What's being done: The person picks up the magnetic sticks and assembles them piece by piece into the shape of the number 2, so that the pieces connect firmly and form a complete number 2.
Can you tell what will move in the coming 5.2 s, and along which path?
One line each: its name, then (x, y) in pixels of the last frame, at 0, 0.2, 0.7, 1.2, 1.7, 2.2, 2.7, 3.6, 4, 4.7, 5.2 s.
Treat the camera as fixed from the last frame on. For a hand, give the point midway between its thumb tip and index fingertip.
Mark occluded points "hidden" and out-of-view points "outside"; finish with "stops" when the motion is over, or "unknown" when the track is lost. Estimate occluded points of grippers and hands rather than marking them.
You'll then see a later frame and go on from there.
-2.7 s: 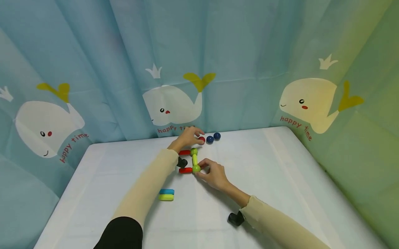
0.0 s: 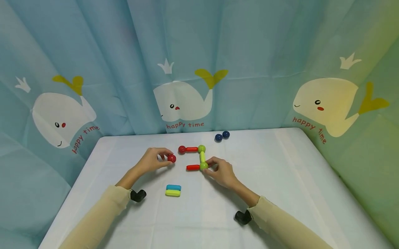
red magnetic ball: (171, 158) (174, 161) (179, 167) (181, 164) stops
left hand: (180, 160) (182, 162) (187, 167) (190, 165) (190, 165) (189, 164) stops
right hand: (212, 168) (212, 168) (212, 168) (211, 166) (211, 166) (211, 166) (209, 163) (182, 186) (180, 186) (183, 189) (188, 185)

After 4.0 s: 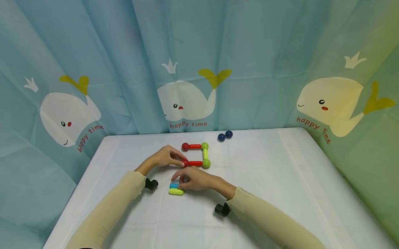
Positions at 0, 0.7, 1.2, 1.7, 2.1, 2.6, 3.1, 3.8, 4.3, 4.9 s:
light blue magnetic stick: (175, 185) (179, 186) (183, 182) (191, 174) (191, 171) (187, 169) stops
right hand: (183, 184) (186, 187) (191, 184) (198, 175) (199, 172) (194, 169) (193, 168) (192, 168) (193, 169) (212, 149)

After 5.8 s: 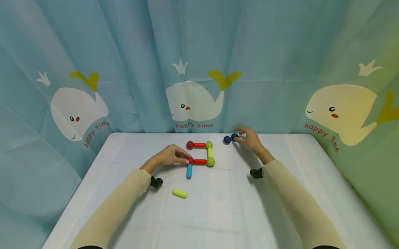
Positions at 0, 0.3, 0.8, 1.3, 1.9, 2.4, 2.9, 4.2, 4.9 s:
dark blue magnetic ball: (234, 137) (235, 137) (235, 137) (234, 139) (232, 146) (224, 157) (209, 170) (190, 181) (188, 181)
right hand: (242, 134) (241, 136) (241, 136) (243, 137) (240, 146) (233, 158) (217, 172) (198, 182) (196, 182)

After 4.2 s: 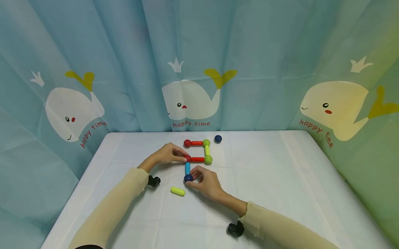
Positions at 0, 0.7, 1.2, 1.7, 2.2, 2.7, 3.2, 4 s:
right hand: (196, 180) (194, 179) (193, 179) (193, 179) (194, 182) (188, 192) (188, 193) (194, 194)

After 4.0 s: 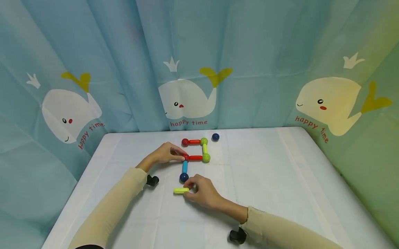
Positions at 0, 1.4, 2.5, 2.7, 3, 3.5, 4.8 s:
lime green magnetic stick: (181, 191) (197, 178) stops
right hand: (192, 191) (208, 180) (206, 179) (206, 179) (206, 179) (208, 175) (222, 136)

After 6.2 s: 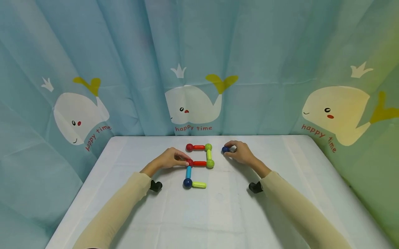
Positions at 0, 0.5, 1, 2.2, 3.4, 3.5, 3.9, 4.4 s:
dark blue magnetic ball: (226, 150) (225, 163) (214, 180) (211, 185) stops
left hand: (197, 162) (197, 163) (197, 162) (208, 181) (207, 186) stops
right hand: (232, 150) (232, 164) (221, 181) (218, 186) stops

